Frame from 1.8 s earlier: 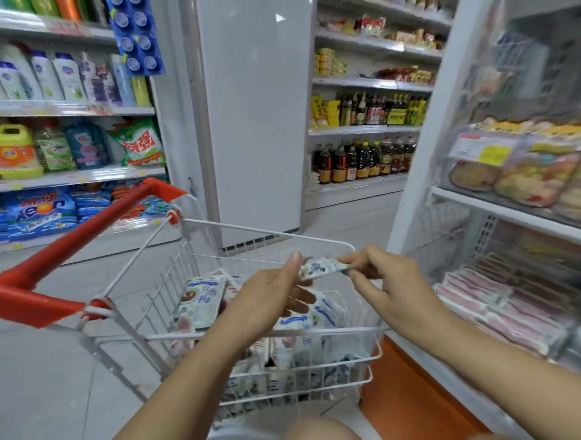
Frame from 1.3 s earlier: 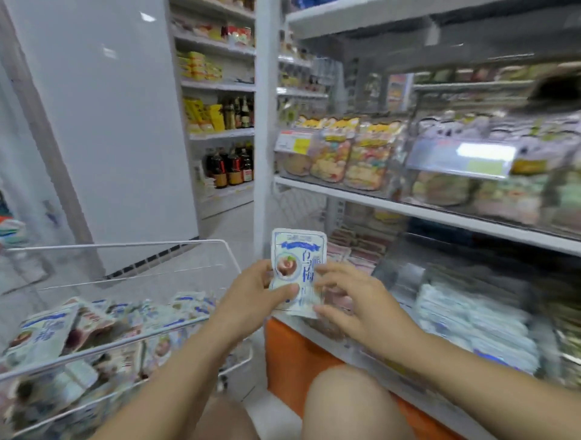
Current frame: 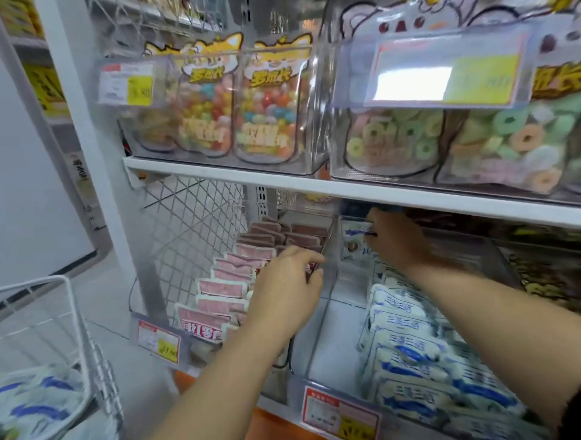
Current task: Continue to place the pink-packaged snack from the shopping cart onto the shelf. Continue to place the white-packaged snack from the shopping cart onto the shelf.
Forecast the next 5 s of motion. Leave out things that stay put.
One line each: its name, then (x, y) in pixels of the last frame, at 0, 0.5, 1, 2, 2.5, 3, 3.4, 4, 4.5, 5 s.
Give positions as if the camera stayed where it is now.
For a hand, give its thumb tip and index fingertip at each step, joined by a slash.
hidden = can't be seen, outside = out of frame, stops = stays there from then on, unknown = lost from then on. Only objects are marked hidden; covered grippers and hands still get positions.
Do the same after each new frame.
white and blue snack packet: (356, 241) (354, 255) (356, 257) (356, 285) (356, 285) (356, 285) (356, 285) (356, 285) (356, 285) hidden
white and blue snack packet: hidden hidden hidden hidden hidden outside outside (308, 250) (354, 242) (351, 267)
left hand: (317, 271)/(325, 259) (317, 273)/(327, 264) (319, 272)/(326, 265) (150, 376)/(170, 344) outside outside outside (272, 303)/(277, 279) (316, 284)/(324, 273) (313, 288)/(325, 275)
right hand: (366, 237)/(372, 232) (367, 241)/(375, 250) (345, 268)/(370, 278) (215, 335)/(208, 333) outside outside outside (339, 270)/(324, 249) (356, 240)/(360, 229) (361, 253)/(360, 251)

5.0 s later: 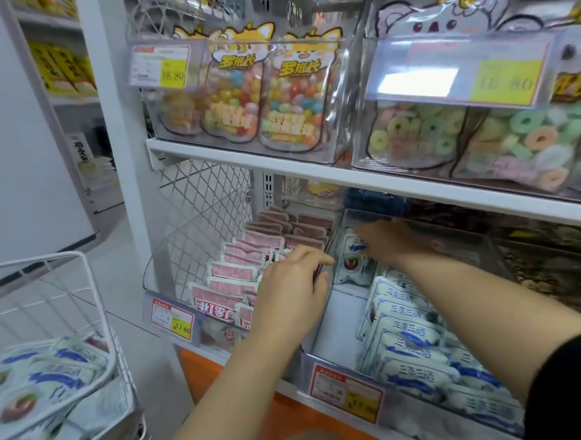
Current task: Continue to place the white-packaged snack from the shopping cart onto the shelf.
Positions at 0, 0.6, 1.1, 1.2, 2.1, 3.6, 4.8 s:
white and blue snack packet: (354, 259) (354, 256) (354, 259) (348, 279) (348, 279) (348, 279) hidden
white and blue snack packet: (32, 396) (32, 396) (32, 396) (32, 396) (23, 393) (334, 245) (354, 261)
left hand: (322, 274)/(334, 263) (323, 274)/(335, 263) (320, 278)/(328, 267) (304, 285)/(312, 273) outside (295, 312)/(299, 288) (315, 291)/(328, 279)
right hand: (365, 246)/(364, 243) (369, 244)/(361, 240) (353, 249)/(345, 237) (341, 257)/(331, 242) (5, 422)/(4, 377) (361, 266)/(348, 245) (360, 254)/(357, 239)

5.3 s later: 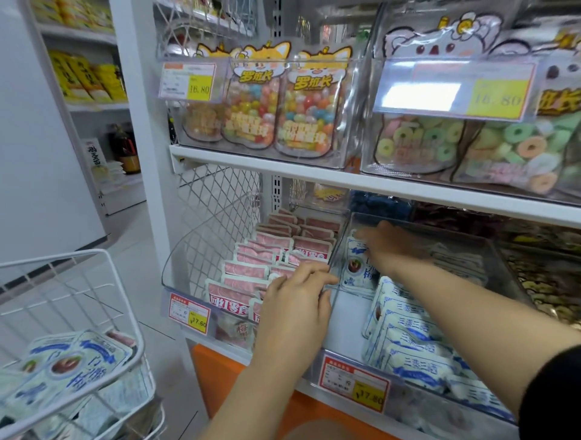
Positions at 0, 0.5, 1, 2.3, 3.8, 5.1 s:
white and blue snack packet: (71, 367) (71, 367) (71, 367) (82, 366) (292, 312) (356, 277)
left hand: (324, 291)/(337, 280) (325, 299)/(338, 286) (324, 300)/(339, 286) outside (287, 324)/(281, 309) (320, 297)/(330, 269)
right hand: (372, 245)/(364, 239) (381, 250)/(366, 236) (372, 258)/(359, 236) (107, 376)/(93, 337) (294, 314)/(305, 258) (363, 273)/(361, 244)

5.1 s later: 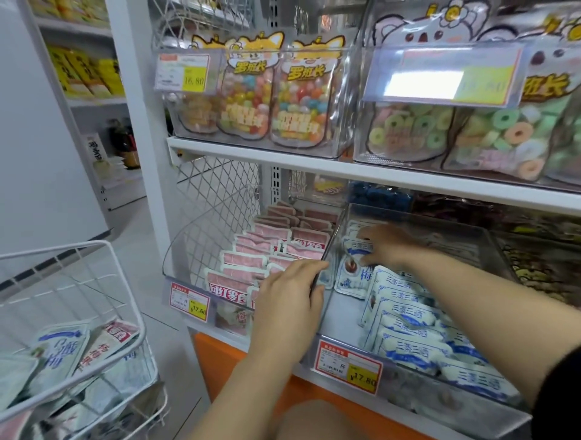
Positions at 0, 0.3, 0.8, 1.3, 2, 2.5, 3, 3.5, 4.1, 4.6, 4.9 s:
white and blue snack packet: (354, 268) (354, 265) hidden hidden hidden hidden (355, 285) (355, 285) hidden hidden hidden
white and blue snack packet: (56, 354) (56, 354) (56, 354) (56, 354) (76, 349) (47, 277) (316, 249) (364, 242) (351, 279) hidden hidden
left hand: (317, 285)/(327, 258) (320, 284)/(328, 258) (80, 332)/(95, 304) outside outside outside (273, 305)/(280, 279) (321, 313)/(321, 282) (322, 319)/(320, 286) (231, 333)/(243, 303) outside
right hand: (360, 263)/(359, 235) (356, 255)/(355, 229) (173, 266)/(178, 275) (34, 350)/(48, 339) (68, 342)/(91, 336) (83, 260)/(97, 264) (351, 250)/(333, 238) (373, 236)/(380, 237) (355, 268)/(360, 265) (277, 271)/(272, 260) (75, 327)/(70, 314)

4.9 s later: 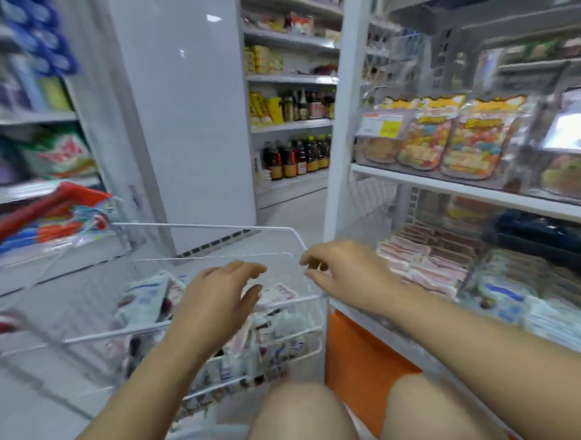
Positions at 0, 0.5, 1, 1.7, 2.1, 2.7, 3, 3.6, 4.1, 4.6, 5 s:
white and blue snack packet: (232, 294) (232, 294) (234, 290) (300, 230) (444, 256) (519, 266) (500, 272) (495, 290) (494, 302) hidden hidden
left hand: (258, 289)/(263, 272) (195, 275)/(196, 256) (192, 270)/(193, 253) (304, 243)/(283, 217) (435, 279)/(429, 248) (470, 341)/(464, 297) (470, 340)/(464, 289) (471, 339)/(463, 288) (471, 339)/(467, 289) (240, 277)/(245, 257) (172, 272)/(172, 247)
right hand: (305, 270)/(298, 263) (240, 289)/(236, 274) (242, 283)/(246, 284) (327, 249)/(320, 239) (445, 268)/(446, 226) (522, 270)/(528, 242) (503, 266)/(510, 242) (502, 291)/(514, 278) (486, 284)/(498, 274) (300, 268)/(301, 261) (214, 287)/(208, 273)

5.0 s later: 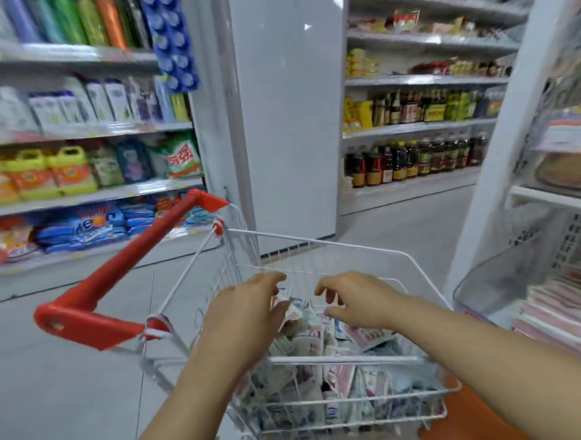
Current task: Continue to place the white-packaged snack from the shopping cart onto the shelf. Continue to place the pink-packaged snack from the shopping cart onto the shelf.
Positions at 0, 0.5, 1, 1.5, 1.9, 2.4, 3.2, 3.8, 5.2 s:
pink and white snack packet: (282, 302) (284, 299) (373, 259) (555, 301) (559, 267) (565, 240) (552, 261) (552, 268) (519, 277)
left hand: (292, 294)/(290, 265) (277, 286)/(275, 261) (359, 267)/(328, 228) (528, 308)/(529, 254) (532, 276)/(538, 243) (511, 281)/(525, 261) (491, 283)/(511, 267) (486, 281)/(515, 269) (301, 303)/(306, 284)
right hand: (323, 311)/(315, 294) (291, 319)/(290, 318) (389, 286)/(378, 270) (564, 296)/(580, 265) (566, 278)/(561, 259) outside (573, 259)/(567, 250) (558, 256)/(547, 249) (350, 353)/(352, 349)

